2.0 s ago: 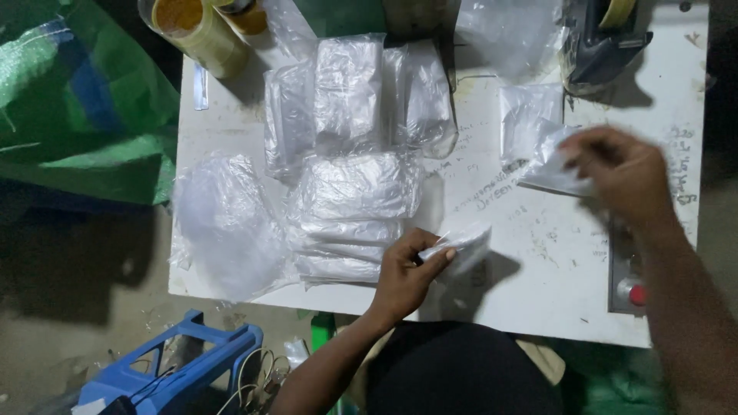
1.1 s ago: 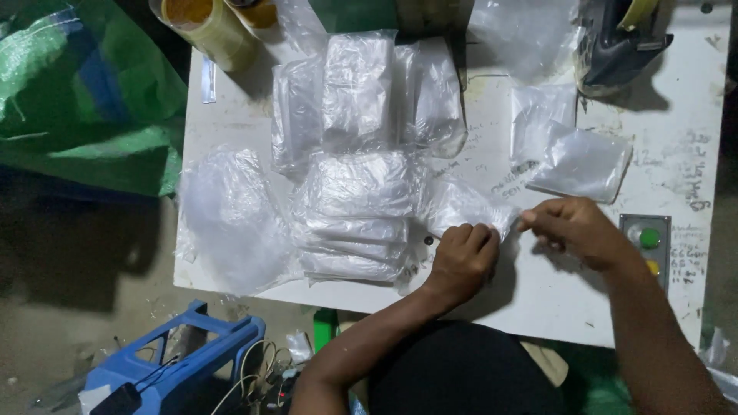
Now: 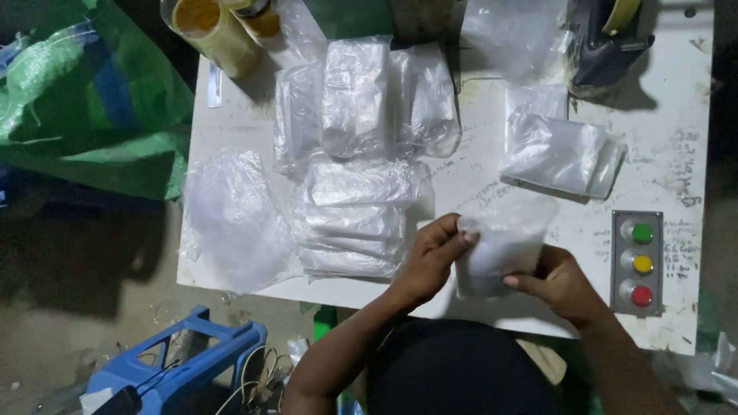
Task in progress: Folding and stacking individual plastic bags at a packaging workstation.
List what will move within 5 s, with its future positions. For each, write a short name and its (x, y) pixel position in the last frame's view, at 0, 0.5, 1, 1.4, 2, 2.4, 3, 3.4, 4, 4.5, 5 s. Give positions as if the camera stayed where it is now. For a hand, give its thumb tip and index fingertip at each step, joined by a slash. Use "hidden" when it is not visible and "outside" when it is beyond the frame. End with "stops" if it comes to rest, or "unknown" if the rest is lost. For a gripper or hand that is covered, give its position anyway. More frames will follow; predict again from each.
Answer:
folded clear plastic bag packet: (503, 248) (492, 273) (487, 290) (483, 279) (460, 227) (478, 216) (546, 192) (564, 155) stops
folded clear plastic bag packet: hidden hidden hidden (359, 184) (359, 184) (359, 184) (359, 184) (480, 221) (488, 275) (487, 295) (464, 249)
left hand: (472, 233)/(480, 232) (477, 247)/(476, 236) (476, 266)/(467, 263) (474, 263)/(469, 265) (455, 241)/(451, 230) (485, 235)/(484, 235) (442, 225)/(432, 198) (443, 233)/(455, 217) (479, 252)/(477, 235) (479, 267)/(470, 264) (451, 255)/(446, 251)
right hand: (502, 285)/(502, 258) (497, 249)/(495, 234) (490, 263)/(501, 264) (529, 250)/(512, 249) (638, 48)/(635, 67) (535, 209)/(525, 217) (544, 219)/(569, 196) (514, 255)/(533, 182) (498, 257)/(498, 229) (495, 265)/(502, 264) (685, 72)/(681, 64)

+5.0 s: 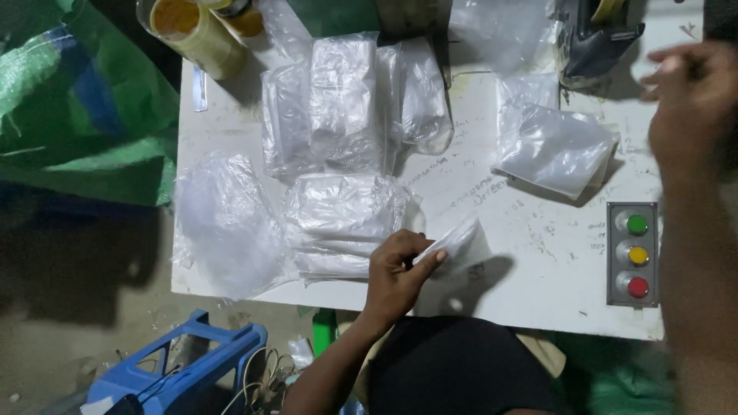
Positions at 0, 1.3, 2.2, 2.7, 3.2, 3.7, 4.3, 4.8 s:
folded clear plastic bag packet: (457, 247) (490, 241) (550, 156) stops
folded clear plastic bag packet: (344, 204) (344, 204) (477, 272) (477, 289) (474, 292) (441, 239) (458, 221) (547, 208)
left hand: (443, 254)/(438, 250) (446, 248)/(457, 236) (452, 248)/(443, 227) (465, 258)/(463, 239) (471, 276)/(467, 276) (439, 250)/(436, 246) (474, 246)/(473, 242) (411, 253)/(404, 224)
right hand: (673, 60)/(669, 52) (501, 256)/(502, 234) (515, 267)/(515, 246) (493, 257)/(483, 234) (497, 277)/(494, 276) (622, 6)/(620, 11) (490, 230)/(494, 245) (568, 224)/(574, 209)

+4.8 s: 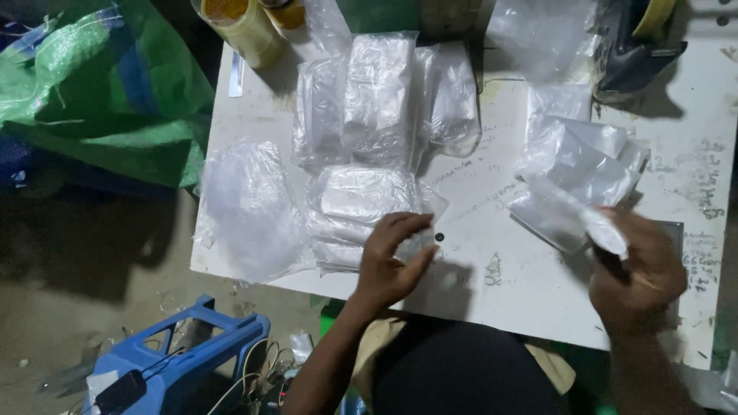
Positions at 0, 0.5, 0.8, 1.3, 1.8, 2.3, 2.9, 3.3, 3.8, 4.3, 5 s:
folded clear plastic bag packet: (577, 213) (591, 163) (591, 163) (591, 163) (591, 163) (591, 163) (591, 163) (591, 163) hidden hidden hidden
folded clear plastic bag packet: (367, 194) (486, 244) (487, 272) (485, 290) (489, 304) (460, 240) (474, 231) (498, 245) (584, 165) hidden hidden
bunch of folded plastic bag packets: hidden hidden hidden hidden hidden hidden hidden hidden (564, 211) (575, 215) (599, 273)
left hand: (435, 247)/(430, 218) (445, 242)/(447, 246) (462, 253)/(455, 234) (473, 255)/(466, 242) (479, 286)/(471, 280) (459, 263)/(454, 256) (490, 260)/(490, 261) (499, 268)/(496, 270) (532, 249)/(503, 267) (569, 231)/(519, 219) (522, 280)/(502, 237)
right hand: (596, 232)/(604, 217) (506, 289)/(510, 223) (504, 290)/(518, 259) (490, 257)/(485, 246) (494, 292)/(501, 296) (696, 19)/(658, 45) (596, 173)/(595, 181) (498, 257)/(507, 269) (591, 186)/(608, 115) (553, 233)/(588, 178) (515, 292)/(533, 249)

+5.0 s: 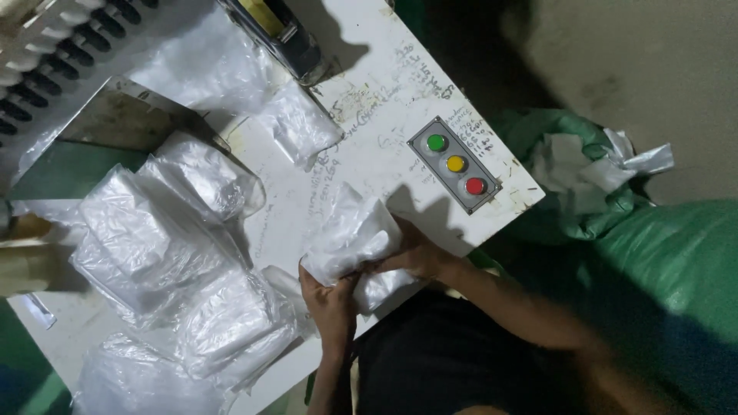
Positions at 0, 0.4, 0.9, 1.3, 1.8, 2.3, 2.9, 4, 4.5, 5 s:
bunch of folded plastic bag packets: (352, 244) (562, 183) (593, 162) stops
open green woven sack: (559, 179) (559, 179) (559, 179) (596, 165) (591, 177) (596, 173) (592, 173) (608, 161) (568, 141) (614, 139)
left hand: (354, 271)/(324, 248) (404, 253)/(378, 223) (394, 235)/(382, 223) (399, 235)/(391, 223) (403, 235)/(395, 224) (401, 236)/(394, 224) (401, 232)/(386, 227) (393, 233)/(386, 229) (395, 232)/(387, 222) (397, 229)/(388, 220)
right hand: (371, 276)/(362, 229) (542, 193)/(554, 150) (566, 202)/(601, 181) (560, 198)/(575, 192) (501, 217)/(509, 220) (538, 246)/(538, 249) (619, 196)/(635, 195) (633, 146)/(636, 154) (568, 125)/(571, 120) (652, 77)/(663, 91)

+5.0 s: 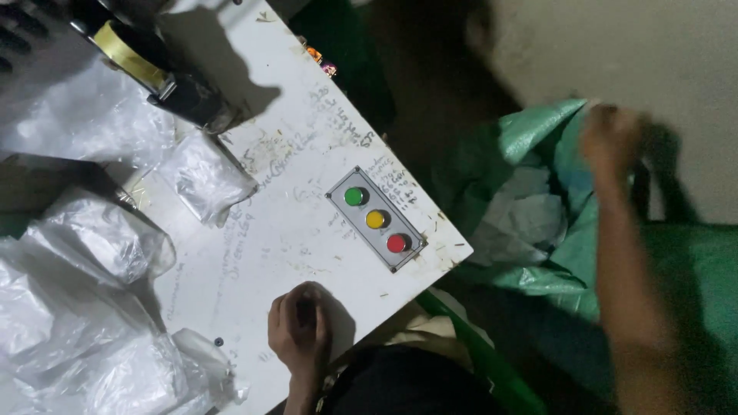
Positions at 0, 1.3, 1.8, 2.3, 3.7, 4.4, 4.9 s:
open green woven sack: (536, 207) (543, 194) hidden hidden hidden hidden hidden
folded clear plastic bag packet: hidden hidden outside outside (230, 323) (255, 338) (271, 363)
left hand: (314, 297)/(305, 287) (308, 311)/(298, 298) outside outside (283, 351)/(271, 288) (252, 319)/(251, 314) (252, 345)/(245, 315)
right hand: (600, 111)/(612, 127) (589, 272)/(589, 272) (357, 232)/(362, 224) (213, 377)/(193, 334) (268, 314)/(257, 301) (256, 311)/(256, 307) (268, 335)/(285, 328)

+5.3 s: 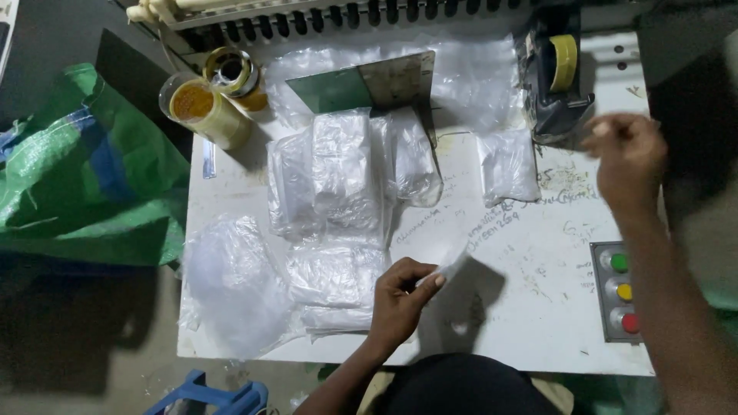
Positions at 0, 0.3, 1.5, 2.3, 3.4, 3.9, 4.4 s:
folded clear plastic bag packet: (444, 263) (439, 253) (547, 239) (554, 233) stops
folded clear plastic bag packet: (337, 274) (337, 274) (341, 282) (473, 279) (476, 316) (481, 336) (446, 288)
left hand: (443, 279)/(442, 277) (446, 274)/(444, 269) (339, 309)/(344, 285) (524, 314)/(509, 278) (464, 289)/(462, 289) (468, 313)/(461, 308) (435, 289)/(430, 295)
right hand: (592, 134)/(584, 134) (577, 82)/(571, 93) (561, 253)/(580, 229) (461, 328)/(472, 273) (473, 292)/(473, 289) (480, 313)/(485, 312) (584, 158)/(577, 158)

